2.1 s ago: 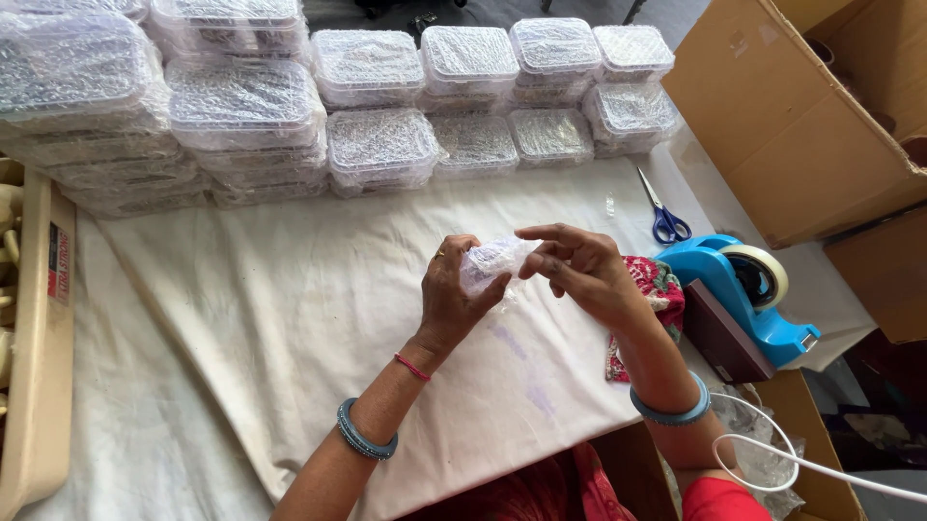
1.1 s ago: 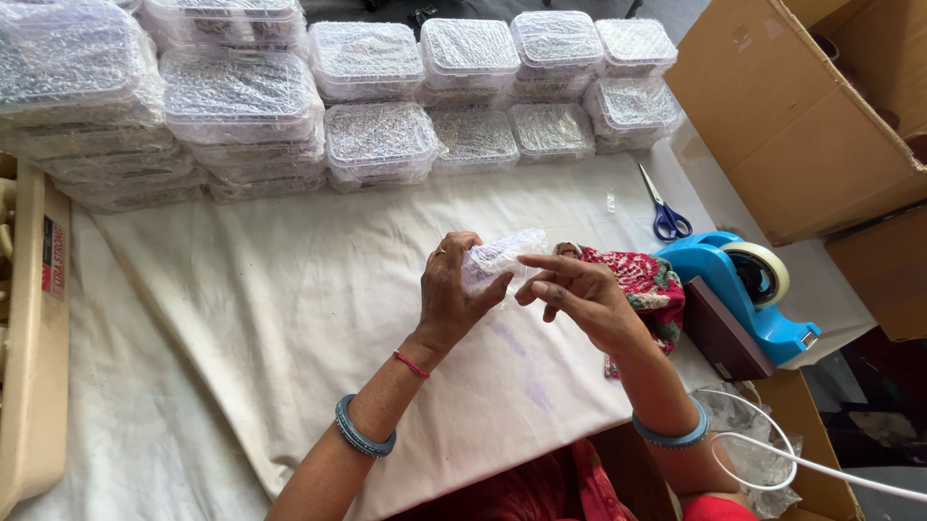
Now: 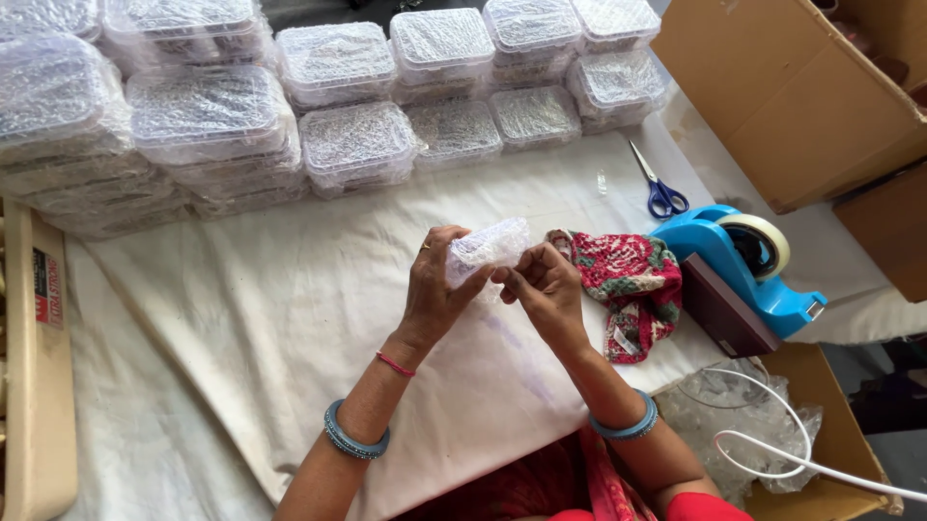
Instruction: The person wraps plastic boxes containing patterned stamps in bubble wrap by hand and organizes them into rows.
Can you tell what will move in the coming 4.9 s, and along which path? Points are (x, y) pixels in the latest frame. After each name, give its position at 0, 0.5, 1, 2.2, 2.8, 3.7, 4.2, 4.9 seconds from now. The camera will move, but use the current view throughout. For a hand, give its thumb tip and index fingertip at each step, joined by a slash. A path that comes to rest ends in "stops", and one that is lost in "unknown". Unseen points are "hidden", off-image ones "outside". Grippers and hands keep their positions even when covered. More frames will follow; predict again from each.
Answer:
bubble-wrapped plastic box: (484, 256) (479, 256) (471, 252) (466, 254) (461, 255) (449, 258) (447, 260) (433, 263)
left hand: (492, 265)/(464, 231) (483, 255)/(462, 231) (463, 242)/(449, 224) (403, 227)/(411, 207) (428, 227)/(421, 206) (414, 250)/(412, 221) (415, 253)/(417, 240) (417, 255)/(391, 226)
right hand: (503, 269)/(518, 269) (490, 255)/(512, 268) (524, 228)/(532, 217) (486, 260)/(477, 224) (480, 256)/(477, 220) (503, 217)/(496, 210) (520, 215)/(512, 227) (706, 288)/(710, 279)

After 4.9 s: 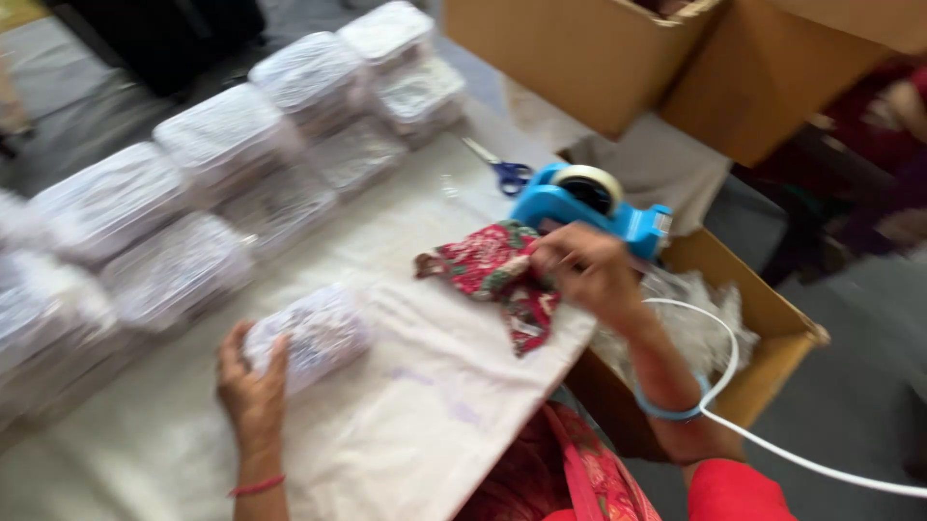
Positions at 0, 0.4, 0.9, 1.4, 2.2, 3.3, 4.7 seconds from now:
bubble-wrapped plastic box: (307, 339) (311, 331) (311, 335) (308, 333) (308, 338) (281, 362) (300, 339)
strip of clear tape: hidden hidden (671, 224) (682, 231) (705, 218) (285, 364) (278, 329)
right hand: (537, 256)/(538, 246) (669, 197)/(670, 192) (662, 208)/(659, 207) (697, 227)/(692, 231) (715, 197)/(727, 201) (325, 366)/(267, 349) (293, 327)/(275, 312)

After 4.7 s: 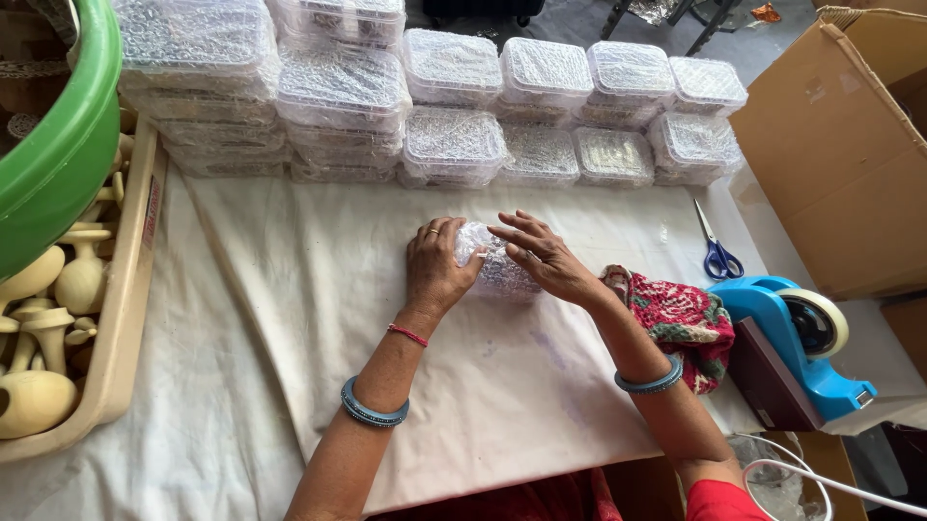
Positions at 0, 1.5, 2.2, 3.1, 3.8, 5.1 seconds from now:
right hand: (508, 250)/(492, 229) (512, 229)/(502, 230) (491, 230)/(494, 225) (486, 231)/(491, 228) (489, 220)/(485, 227) (484, 225)/(479, 210)

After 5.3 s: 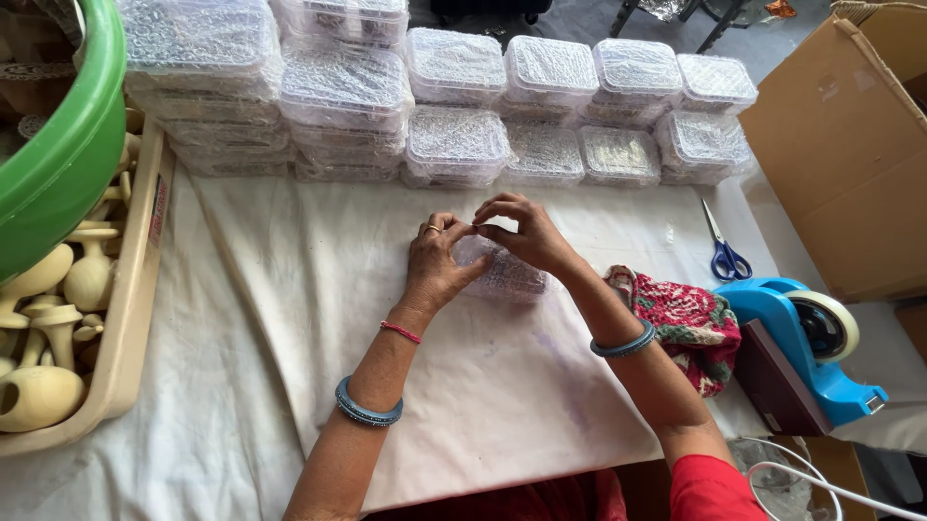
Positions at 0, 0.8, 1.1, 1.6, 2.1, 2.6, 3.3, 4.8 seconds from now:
bubble-wrapped plastic box: (500, 266) (497, 265) (498, 267) (498, 259) (497, 264) (507, 260) (499, 288) (564, 252)
left hand: (490, 262)/(475, 233) (486, 261)/(471, 235) (487, 259)/(471, 236) (485, 257)/(469, 230) (445, 225)/(449, 204) (482, 243)/(483, 224) (444, 232)/(444, 258) (553, 237)/(547, 206)
right hand: (481, 231)/(475, 219) (493, 224)/(495, 219) (486, 224)/(486, 223) (506, 208)/(508, 189) (568, 243)/(572, 245) (564, 243)/(569, 231) (562, 253)/(564, 220) (580, 262)/(588, 216)

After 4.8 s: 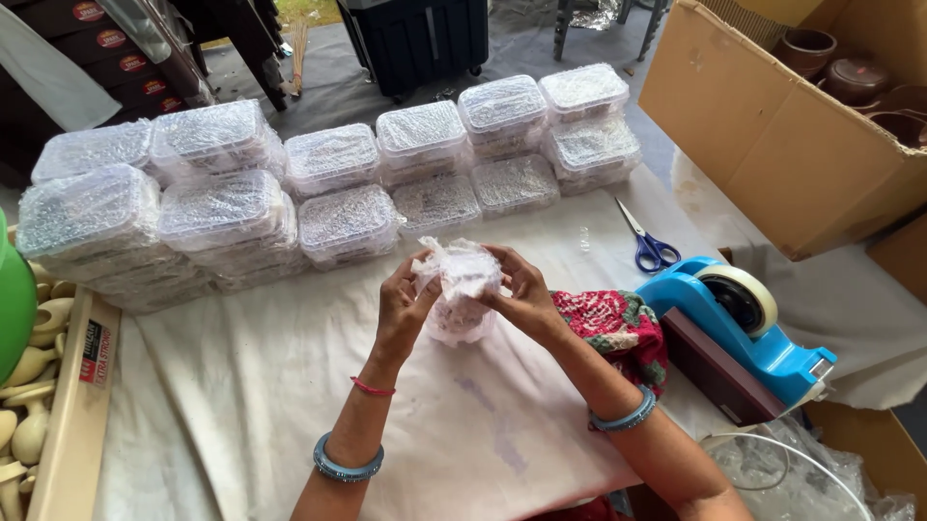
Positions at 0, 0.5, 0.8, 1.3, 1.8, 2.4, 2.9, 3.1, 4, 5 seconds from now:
bubble-wrapped plastic box: (462, 289) (459, 299) (458, 297) (460, 296) (455, 296) (457, 295) (457, 297) (456, 298) (440, 316) (451, 313)
left hand: (443, 280)/(436, 251) (448, 275)/(448, 259) (442, 267)/(439, 258) (367, 261)/(381, 245) (416, 269)/(415, 269) (415, 262)/(418, 229) (436, 280)/(446, 270) (440, 283)/(440, 273) (438, 287)/(440, 276) (431, 291)/(446, 279)
right hand: (474, 296)/(479, 247) (477, 293)/(476, 255) (479, 292)/(476, 265) (483, 289)/(480, 268) (473, 297)/(472, 274) (475, 293)/(473, 274) (473, 294)/(471, 274) (472, 293)/(468, 272) (455, 295)/(456, 287) (469, 295)/(472, 289)

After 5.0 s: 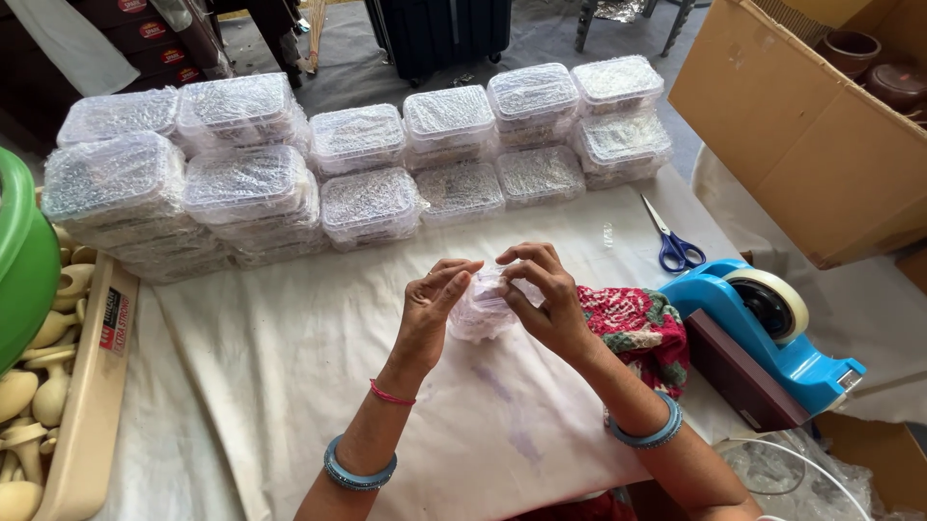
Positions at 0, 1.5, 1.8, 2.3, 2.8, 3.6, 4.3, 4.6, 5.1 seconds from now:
bubble-wrapped plastic box: (485, 302) (480, 300) (484, 303) (489, 298) (496, 297) (501, 291) (495, 295) (498, 291) (478, 300)
left hand: (467, 279)/(481, 268) (479, 276)/(480, 265) (486, 287)/(486, 278) (509, 307)/(492, 272) (485, 286)/(483, 251) (501, 298)/(475, 243) (504, 301)/(460, 243) (502, 300)/(483, 248) (483, 306)/(466, 257)
right hand: (503, 285)/(507, 280) (492, 297)/(505, 289) (489, 293)/(497, 285) (496, 281)/(504, 272) (499, 288)/(498, 265) (512, 271)/(520, 251) (504, 270)/(494, 267) (488, 278)/(494, 259) (486, 286)/(483, 275)

